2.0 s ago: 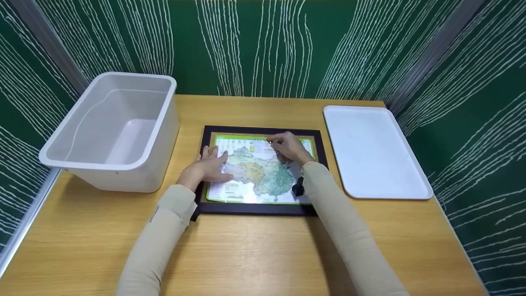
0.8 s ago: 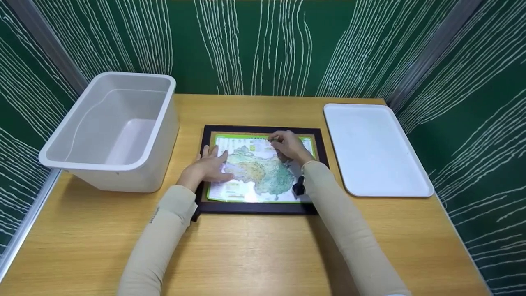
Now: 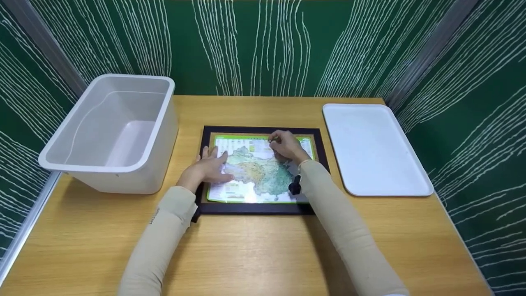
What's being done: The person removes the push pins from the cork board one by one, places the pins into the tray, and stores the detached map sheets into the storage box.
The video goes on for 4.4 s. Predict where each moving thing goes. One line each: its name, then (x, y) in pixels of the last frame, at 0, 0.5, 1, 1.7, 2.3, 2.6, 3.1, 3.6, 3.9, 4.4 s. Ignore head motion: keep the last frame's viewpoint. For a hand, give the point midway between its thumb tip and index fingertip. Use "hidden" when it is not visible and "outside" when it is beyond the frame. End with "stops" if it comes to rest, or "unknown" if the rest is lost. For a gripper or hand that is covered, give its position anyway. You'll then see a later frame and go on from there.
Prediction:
small dark push pin: (270, 140) (270, 141) hidden hidden hidden (272, 139) (271, 137) (273, 135) (276, 135) (287, 136)
right hand: (280, 141) (280, 141) (280, 141) (280, 141) (281, 140) (283, 136) (283, 133) (284, 132) (289, 131) (298, 132)

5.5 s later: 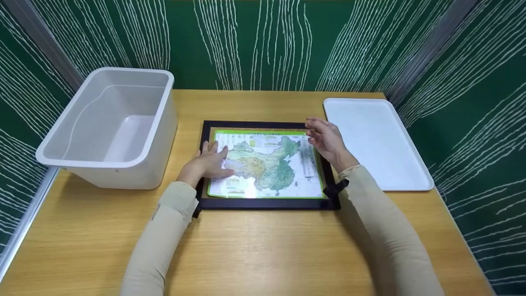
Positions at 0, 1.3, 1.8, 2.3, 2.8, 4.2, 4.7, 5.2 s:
right hand: (317, 118) (374, 130) (376, 141) (374, 143) (373, 144) (374, 141) stops

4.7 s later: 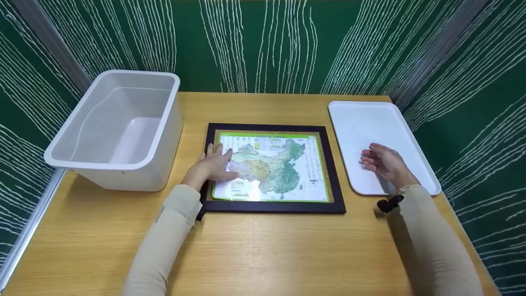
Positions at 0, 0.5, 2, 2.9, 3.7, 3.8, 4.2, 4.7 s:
right hand: (381, 144) (377, 143) (337, 142) stops

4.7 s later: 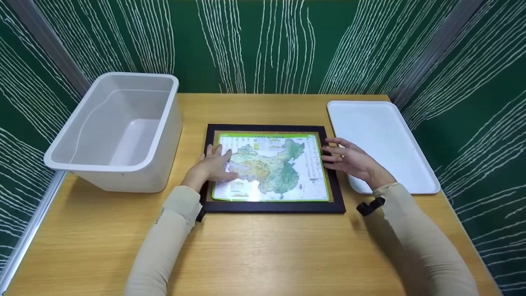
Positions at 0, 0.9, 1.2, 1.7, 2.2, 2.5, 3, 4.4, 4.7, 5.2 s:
green-bordered map sheet: (269, 166) (270, 165) (270, 165) (270, 164) (273, 159) (273, 158) (270, 158) (264, 162) (261, 157) (244, 146)
right hand: (336, 143) (327, 146) (327, 148) (329, 149) (331, 149) (331, 148) (330, 148) (321, 147) (320, 144) (309, 137)

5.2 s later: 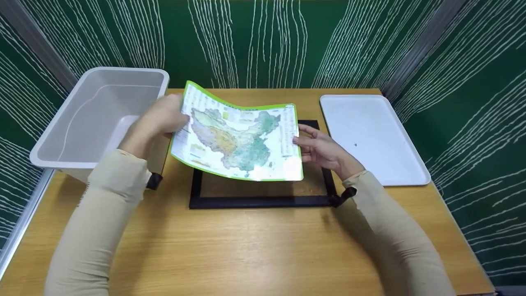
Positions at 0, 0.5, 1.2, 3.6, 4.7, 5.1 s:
green-bordered map sheet: (238, 141) (210, 129) (172, 117) (165, 117) (158, 121) (157, 121)
left hand: (201, 112) (164, 100) (116, 99) unknown
right hand: (302, 131) (280, 123) (252, 113) (210, 100) (193, 109) (190, 109)

